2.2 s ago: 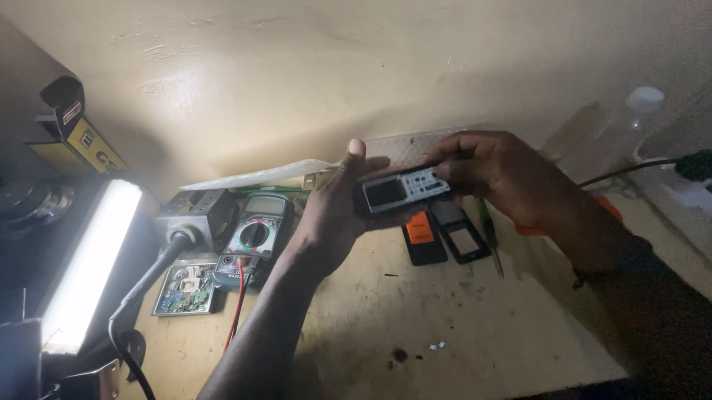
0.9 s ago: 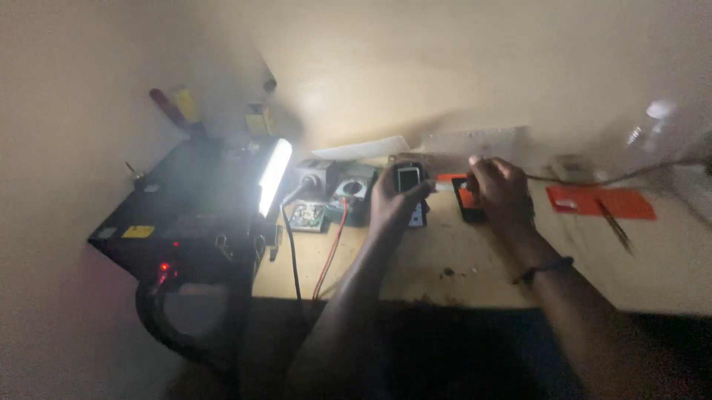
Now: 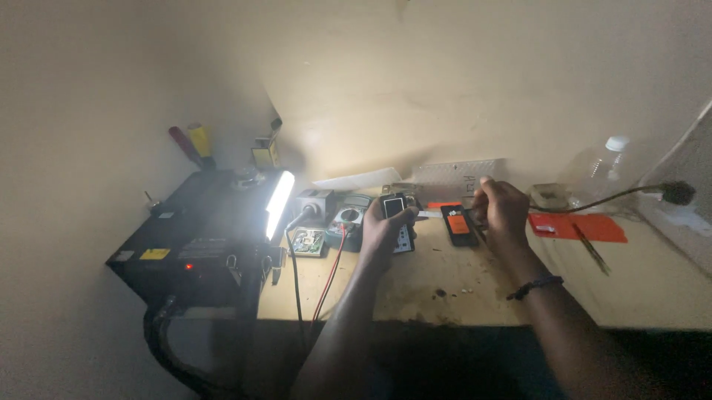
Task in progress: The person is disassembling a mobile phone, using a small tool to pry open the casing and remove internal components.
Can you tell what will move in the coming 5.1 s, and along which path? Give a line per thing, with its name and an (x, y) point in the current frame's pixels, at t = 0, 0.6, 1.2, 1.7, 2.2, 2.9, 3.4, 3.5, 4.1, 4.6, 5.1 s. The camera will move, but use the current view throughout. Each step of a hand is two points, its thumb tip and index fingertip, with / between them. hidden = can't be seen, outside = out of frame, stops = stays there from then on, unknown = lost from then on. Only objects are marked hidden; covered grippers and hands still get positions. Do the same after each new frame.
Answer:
black keypad phone body with screen: (398, 223) (390, 218) (395, 224) (399, 221) (402, 223) (406, 221) (438, 206) (442, 202) (437, 209) stops
metal tweezers: (591, 249) (591, 249) (591, 249) hidden hidden hidden (484, 163) (483, 163) (486, 158) (464, 185) (481, 167)
left hand: (417, 210)/(403, 203) (404, 203)/(394, 202) (411, 209)/(400, 206) (418, 208)/(405, 204) (388, 202)/(404, 203) (391, 200)/(409, 200) (439, 193)/(439, 187) (451, 192)/(443, 182) (456, 206)/(433, 183) (417, 167)/(447, 175) (408, 174)/(441, 177)
right hand: (484, 179)/(474, 194) (525, 167)/(490, 180) (521, 170)/(488, 184) (508, 173)/(507, 186) (570, 228)/(588, 228) (564, 233)/(567, 246) (483, 178)/(476, 169) (478, 168)/(472, 161) (469, 174)/(477, 165) (443, 206)/(444, 180) (461, 179)/(456, 188)

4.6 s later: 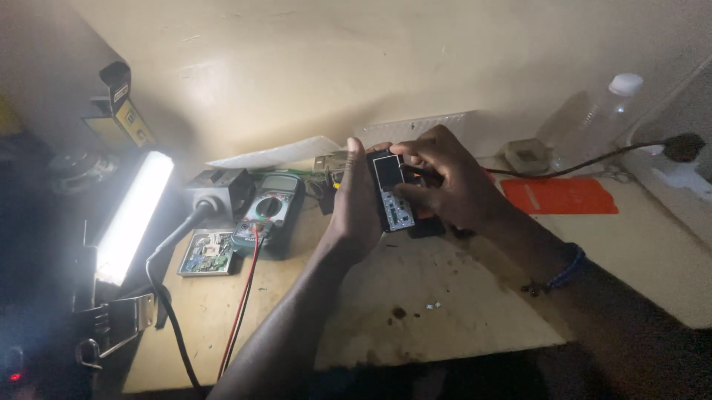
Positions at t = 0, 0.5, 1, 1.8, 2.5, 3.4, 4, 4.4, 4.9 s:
metal tweezers: (425, 173) (458, 146) (469, 135) (464, 129) (461, 143) (445, 141) (436, 179) (441, 193) (470, 159)
left hand: (351, 137)/(399, 143) (340, 146)/(391, 144) (366, 149)/(412, 163) (371, 151)/(413, 167) (371, 152)/(414, 167) (366, 148)/(412, 178) (379, 148)/(414, 170) (371, 147)/(398, 174) (364, 143)/(408, 169)
right hand: (395, 191)/(395, 150) (419, 153)/(412, 166) (429, 141)/(434, 137) (433, 137)/(434, 137) (427, 149)/(433, 143) (427, 142)/(433, 149) (406, 168)/(405, 150) (407, 183)/(410, 174) (423, 152)/(416, 147)

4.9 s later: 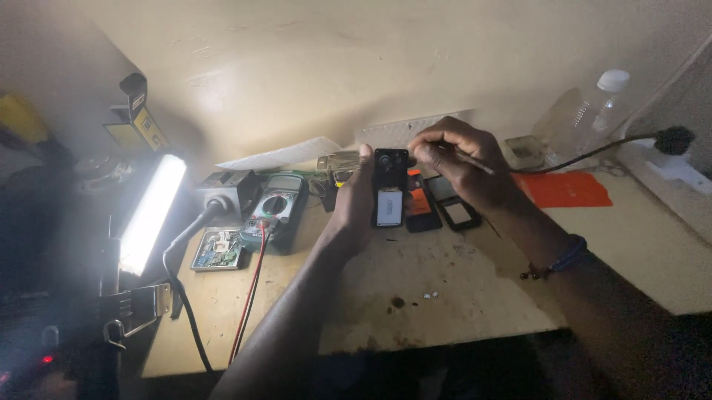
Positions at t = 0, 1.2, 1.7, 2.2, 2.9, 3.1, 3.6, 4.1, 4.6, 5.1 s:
metal tweezers: (459, 154) (440, 135) (424, 133) (412, 124) (445, 125) (445, 132) (439, 140) (439, 143) (435, 142) (439, 147)
left hand: (362, 143)/(405, 167) (406, 180)/(407, 180) (407, 179)/(408, 179) (413, 184)/(415, 183) (406, 183)/(403, 174) (405, 179)/(402, 170) (400, 176)/(398, 170) (398, 177)/(400, 172) (332, 138)/(400, 159) (342, 141)/(397, 160)
right hand: (416, 149)/(409, 145) (411, 150)/(408, 136) (395, 153)/(397, 145) (401, 153)/(400, 155) (409, 140)/(413, 133) (402, 141)/(410, 134) (399, 152)/(405, 138) (408, 155)/(409, 148) (396, 150)/(399, 144) (399, 157)/(401, 148)

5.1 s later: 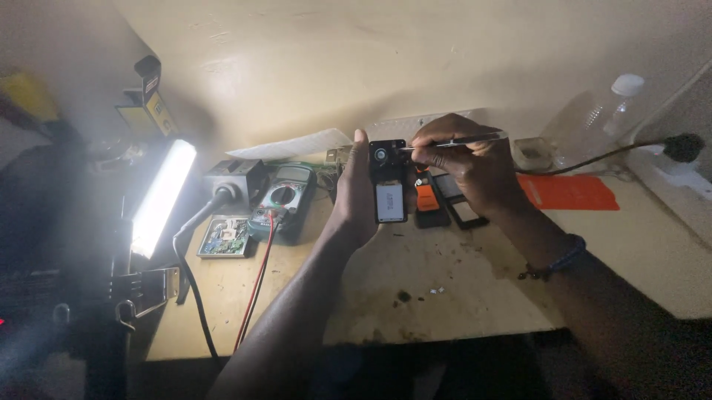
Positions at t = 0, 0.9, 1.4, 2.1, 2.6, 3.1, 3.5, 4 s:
metal tweezers: (454, 142) (458, 142) (454, 153) (451, 154) (454, 160) (449, 151) (454, 135) (445, 184)
right hand: (413, 151)/(415, 142) (413, 156)/(419, 144) (410, 154)/(407, 145) (410, 154)/(409, 143) (408, 156)/(407, 146) (407, 158)/(407, 153) (435, 131)/(423, 131) (409, 175)/(401, 164)

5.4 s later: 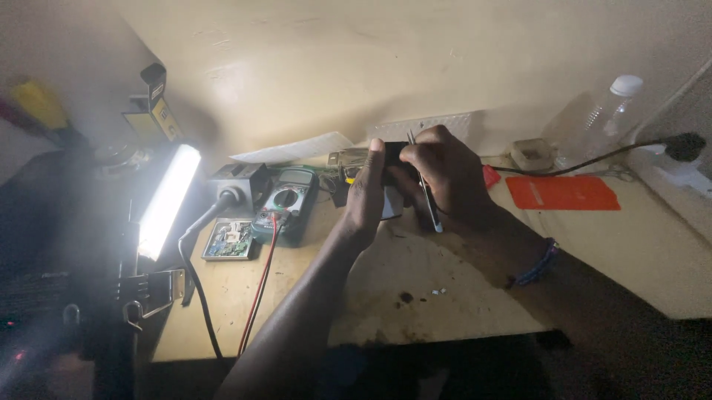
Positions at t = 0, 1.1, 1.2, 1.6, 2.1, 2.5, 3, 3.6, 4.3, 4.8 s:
metal tweezers: (424, 182) (435, 183) (435, 183) (435, 185) (418, 186) (409, 189) (412, 192) (462, 162) (445, 181) (448, 182)
left hand: (372, 142)/(414, 186) (369, 143)/(409, 179) (368, 142)/(408, 180) (368, 140)/(409, 175) (377, 147)/(406, 174) (384, 145)/(407, 184) (386, 146)/(414, 193) (367, 135)/(417, 158) (378, 140)/(414, 154) (378, 144)/(408, 168)
right hand: (392, 175)/(401, 159) (405, 169)/(400, 161) (406, 171)/(401, 161) (402, 176)/(399, 162) (389, 185)/(396, 167) (395, 165)/(394, 163) (396, 171)/(398, 169) (429, 139)/(423, 135) (404, 166)/(406, 153) (403, 166)/(408, 156)

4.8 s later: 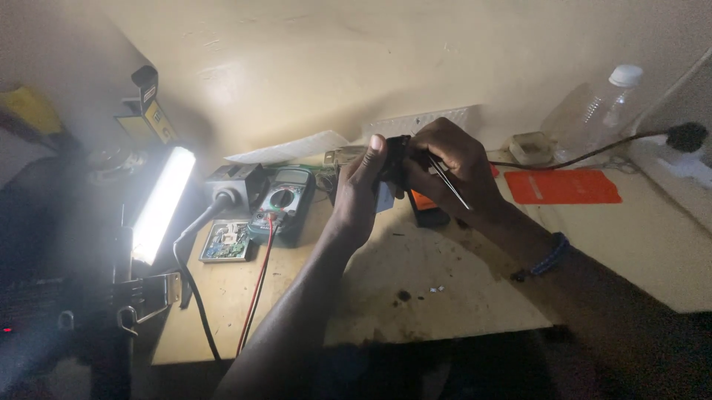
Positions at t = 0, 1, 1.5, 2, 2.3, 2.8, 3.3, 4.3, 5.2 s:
black keypad phone body with screen: (390, 173) (380, 174) (393, 175) (380, 174) (381, 173) (384, 176) (387, 174) (380, 172) (374, 173)
metal tweezers: (446, 180) (456, 154) (455, 157) (425, 176) (419, 186) (425, 182) (470, 140) (439, 168) (432, 163)
left hand: (374, 143)/(406, 166) (348, 137)/(396, 149) (374, 141)/(402, 155) (355, 147)/(384, 153) (356, 150)/(384, 154) (362, 150)/(389, 155) (360, 140)/(401, 152) (354, 143)/(388, 149) (349, 140)/(390, 150)
right hand: (399, 164)/(405, 154) (419, 144)/(413, 137) (409, 144)/(411, 139) (389, 193)/(387, 171) (386, 202)/(384, 179) (393, 190)/(393, 175) (430, 127)/(423, 125) (403, 182)/(401, 169) (398, 176)/(400, 163)

